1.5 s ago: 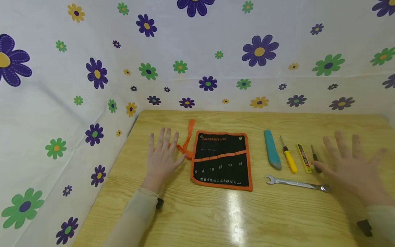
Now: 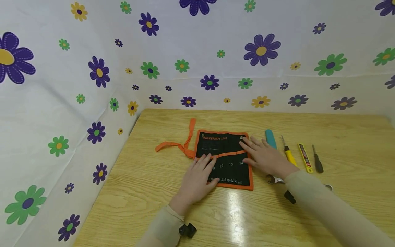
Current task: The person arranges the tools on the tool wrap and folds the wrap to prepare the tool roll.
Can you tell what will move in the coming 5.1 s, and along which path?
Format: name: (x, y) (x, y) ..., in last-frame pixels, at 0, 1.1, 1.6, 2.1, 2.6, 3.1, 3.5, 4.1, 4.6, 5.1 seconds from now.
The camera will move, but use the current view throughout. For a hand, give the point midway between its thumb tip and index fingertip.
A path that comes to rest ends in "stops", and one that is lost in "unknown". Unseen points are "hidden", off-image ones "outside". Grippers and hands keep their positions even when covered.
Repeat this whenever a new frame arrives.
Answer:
left hand: (218, 167) (216, 166) (210, 160) (207, 154) (206, 150) (207, 146) (209, 146) (211, 154) (212, 160) (213, 161)

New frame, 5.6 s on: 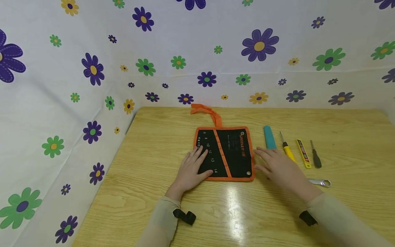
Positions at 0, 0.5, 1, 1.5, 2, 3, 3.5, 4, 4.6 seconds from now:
teal utility knife: (270, 141) (270, 146) (271, 143) (276, 143) (272, 148) (258, 166) (254, 167) (247, 169) (243, 170)
right hand: (253, 157) (264, 153) (269, 151) (280, 147) (286, 147) (271, 155) (266, 157) (260, 160) (255, 167)

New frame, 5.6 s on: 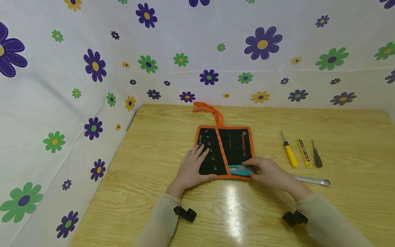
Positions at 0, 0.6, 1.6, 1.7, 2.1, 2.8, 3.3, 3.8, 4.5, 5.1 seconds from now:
silver combination wrench: (302, 179) (302, 179) (302, 179) (302, 179) (302, 179) (298, 178) (298, 178) (298, 179) (293, 172) (269, 162)
right hand: (246, 168) (238, 169) (258, 171) (265, 171) (294, 171) (312, 178) (315, 182) (315, 183) (312, 167) (287, 158)

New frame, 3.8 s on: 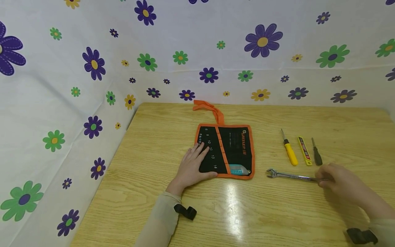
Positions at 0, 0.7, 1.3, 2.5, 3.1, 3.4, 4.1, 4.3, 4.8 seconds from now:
silver combination wrench: (298, 177) (293, 170) (269, 160) (247, 157) (238, 156) (238, 156) (234, 158) stops
right hand: (315, 181) (312, 165) (287, 156) (264, 152) (254, 154) (260, 155) (246, 157) (245, 158) (255, 155)

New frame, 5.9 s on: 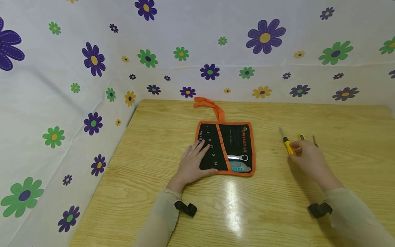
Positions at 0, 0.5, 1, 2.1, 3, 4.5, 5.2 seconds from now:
yellow-handled screwdriver: (288, 146) (282, 145) (276, 142) (241, 145) (236, 145) (232, 146) (231, 147)
right hand: (287, 151) (285, 148) (284, 140) (248, 138) (245, 141) (241, 145) (239, 146)

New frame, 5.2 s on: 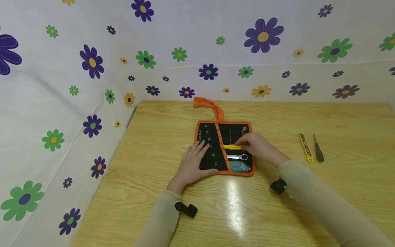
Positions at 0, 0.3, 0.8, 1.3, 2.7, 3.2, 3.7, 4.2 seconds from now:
yellow blade case: (306, 148) (306, 148) (306, 148) (306, 148) (304, 145) (298, 145) (276, 147) (267, 143)
right hand: (238, 146) (237, 145) (236, 144) (237, 145) (301, 150) (297, 150) (280, 150) (272, 144)

